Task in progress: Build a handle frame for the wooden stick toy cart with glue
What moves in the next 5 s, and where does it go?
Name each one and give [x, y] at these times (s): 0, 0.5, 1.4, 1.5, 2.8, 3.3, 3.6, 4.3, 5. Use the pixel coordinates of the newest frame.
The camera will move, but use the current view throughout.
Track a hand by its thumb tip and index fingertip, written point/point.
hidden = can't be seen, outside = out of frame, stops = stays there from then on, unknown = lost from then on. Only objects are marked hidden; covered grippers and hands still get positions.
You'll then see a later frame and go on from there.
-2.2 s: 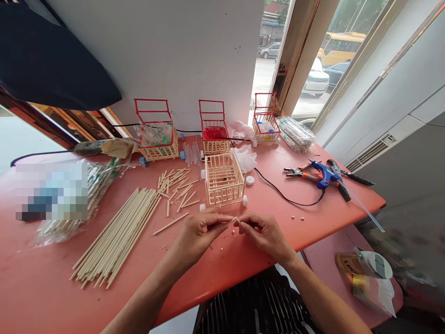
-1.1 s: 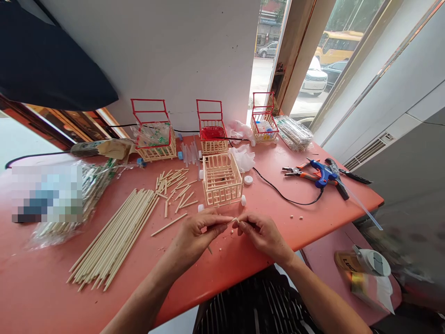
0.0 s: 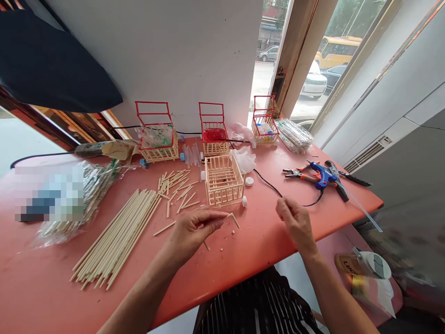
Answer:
left hand: [223, 221]/[229, 216] [226, 224]/[232, 218] [230, 226]/[237, 221] [230, 226]/[237, 221] [230, 221]/[238, 217] [230, 221]/[236, 218] [231, 223]/[237, 221] [228, 220]/[233, 215] [230, 221]/[239, 217]
right hand: [277, 200]/[283, 217] [269, 213]/[260, 195] [238, 225]/[240, 234] [238, 225]/[240, 234] [239, 216]/[235, 220] [242, 214]/[238, 221] [239, 215]/[238, 225] [238, 220]/[236, 224] [237, 221]/[239, 231]

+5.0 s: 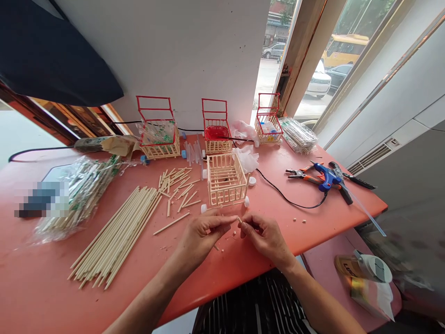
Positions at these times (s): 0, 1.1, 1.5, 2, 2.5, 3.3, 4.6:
U-shaped wooden stick frame: [226, 225] [239, 210] [231, 186] [228, 165] [229, 164] [229, 162] [228, 169]
left hand: [232, 223]/[242, 219] [227, 222]/[227, 216] [214, 199]/[212, 200] [213, 176]/[212, 176] [214, 175]/[214, 176] [212, 173]/[214, 174] [211, 186]/[209, 187]
right hand: [239, 222]/[241, 233] [256, 207]/[255, 212] [253, 183]/[252, 187] [247, 162]/[246, 166] [247, 161]/[247, 167] [251, 158]/[247, 163] [254, 171]/[252, 179]

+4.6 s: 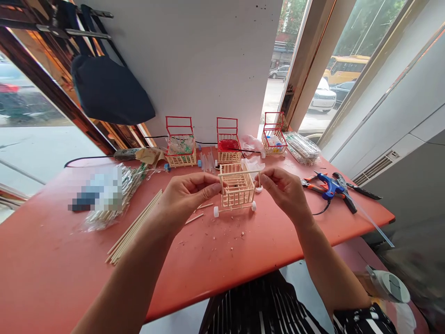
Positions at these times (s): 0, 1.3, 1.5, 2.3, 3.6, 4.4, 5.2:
U-shaped wooden stick frame: [239, 173] [239, 195] [240, 195] [236, 209] [234, 214] [240, 192] [240, 189]
left hand: [226, 186]/[224, 187] [226, 207]/[228, 194] [226, 208]/[228, 195] [234, 211]/[242, 202] [235, 217]/[248, 211] [224, 192]/[228, 187] [229, 192]/[228, 204]
right hand: [260, 176]/[258, 183] [256, 199]/[255, 203] [255, 200]/[255, 204] [247, 210]/[246, 214] [245, 212]/[242, 218] [258, 189]/[258, 193] [255, 184]/[255, 190]

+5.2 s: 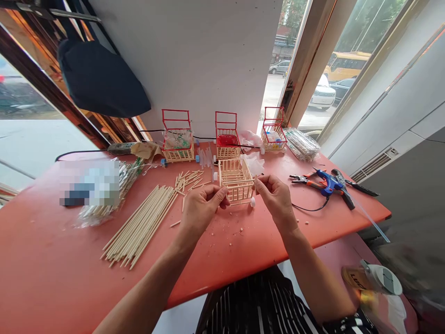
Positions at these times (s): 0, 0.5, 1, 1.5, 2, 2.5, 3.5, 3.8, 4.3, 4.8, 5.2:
U-shaped wooden stick frame: [240, 185] [240, 186] [239, 212] [235, 221] [233, 223] [233, 222] [233, 225] stops
left hand: [228, 188]/[228, 199] [229, 193]/[228, 201] [245, 211]/[251, 206] [243, 213]/[248, 213] [242, 215]/[246, 215] [240, 215]/[244, 211] [240, 218]/[245, 218] stops
right hand: [255, 180]/[255, 185] [256, 183]/[256, 188] [247, 209]/[244, 210] [245, 215]/[243, 221] [245, 216]/[242, 223] [245, 215]/[244, 223] [245, 219]/[247, 227] stops

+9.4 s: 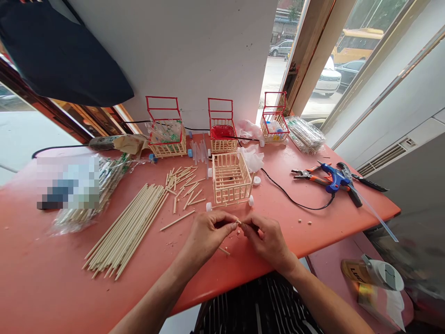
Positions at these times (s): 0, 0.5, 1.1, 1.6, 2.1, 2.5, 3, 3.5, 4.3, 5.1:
right hand: [241, 224]/[242, 232] [241, 224]/[242, 232] [242, 225]/[242, 233] [242, 225]/[242, 233] [242, 225]/[241, 233] [242, 225]/[242, 233] [244, 221]/[238, 221] [292, 199]/[291, 208] [261, 214]/[262, 224] [242, 221]/[242, 229]

